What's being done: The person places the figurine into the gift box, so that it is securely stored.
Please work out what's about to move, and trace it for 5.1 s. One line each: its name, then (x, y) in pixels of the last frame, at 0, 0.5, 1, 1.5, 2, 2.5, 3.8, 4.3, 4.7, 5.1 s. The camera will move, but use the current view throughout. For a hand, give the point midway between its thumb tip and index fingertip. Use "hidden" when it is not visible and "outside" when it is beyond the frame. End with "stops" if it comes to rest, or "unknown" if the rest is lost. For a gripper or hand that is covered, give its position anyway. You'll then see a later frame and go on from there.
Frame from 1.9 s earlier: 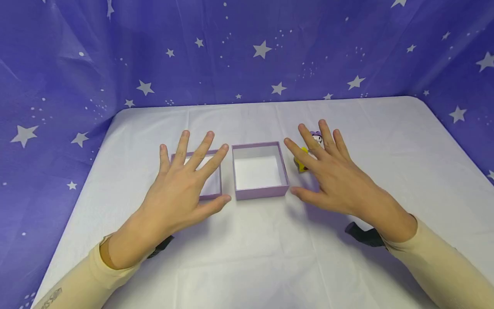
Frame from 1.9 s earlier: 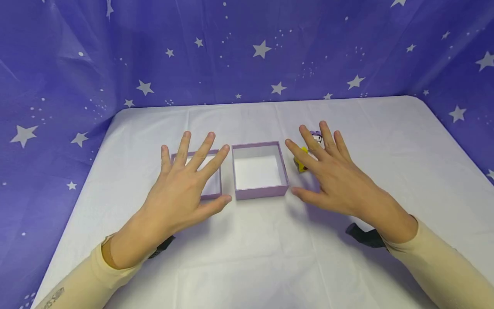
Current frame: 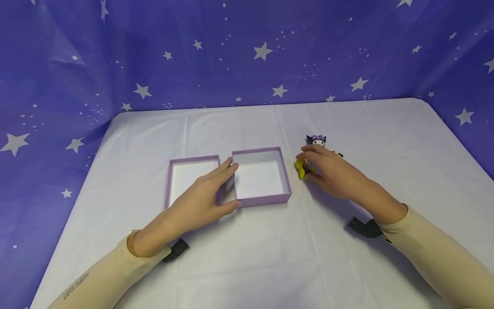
yellow-haired princess figurine: (303, 168) (302, 167) (288, 162) (266, 172) (253, 182) (247, 185) stops
right hand: (302, 170) (300, 167) (284, 162) (260, 173) (247, 185) (244, 189) (294, 147) (319, 142) (317, 147) (315, 147)

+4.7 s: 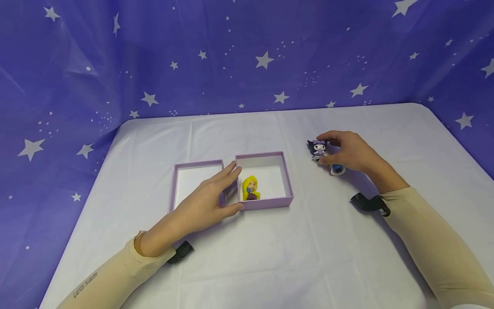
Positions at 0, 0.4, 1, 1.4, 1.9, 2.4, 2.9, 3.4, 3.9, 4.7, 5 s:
black and purple Kuromi figurine: (318, 150) (316, 152) (309, 151) (298, 154) (275, 169) (263, 176) stops
right hand: (318, 151) (316, 150) (307, 151) (297, 154) (274, 170) (262, 178) (258, 182) (261, 178) (309, 153) (336, 167) (335, 168)

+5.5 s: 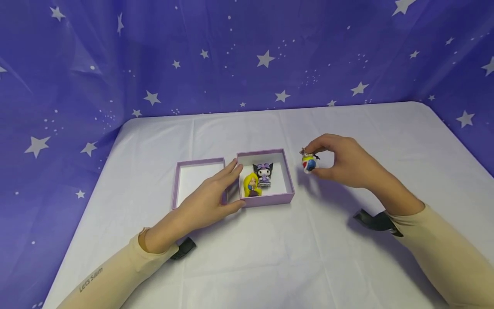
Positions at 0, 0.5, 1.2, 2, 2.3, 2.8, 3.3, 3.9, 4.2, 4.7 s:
blue and yellow figurine: (310, 161) (280, 177) (278, 186) stops
purple gift box lid: (200, 184) (200, 184) (200, 184) (200, 184) (200, 184) (199, 187) (194, 184) (213, 138) (242, 140) (263, 161)
right hand: (309, 164) (279, 178) (281, 187) (243, 177) (219, 178) (206, 187) (209, 183) (248, 140) (275, 137) (288, 169)

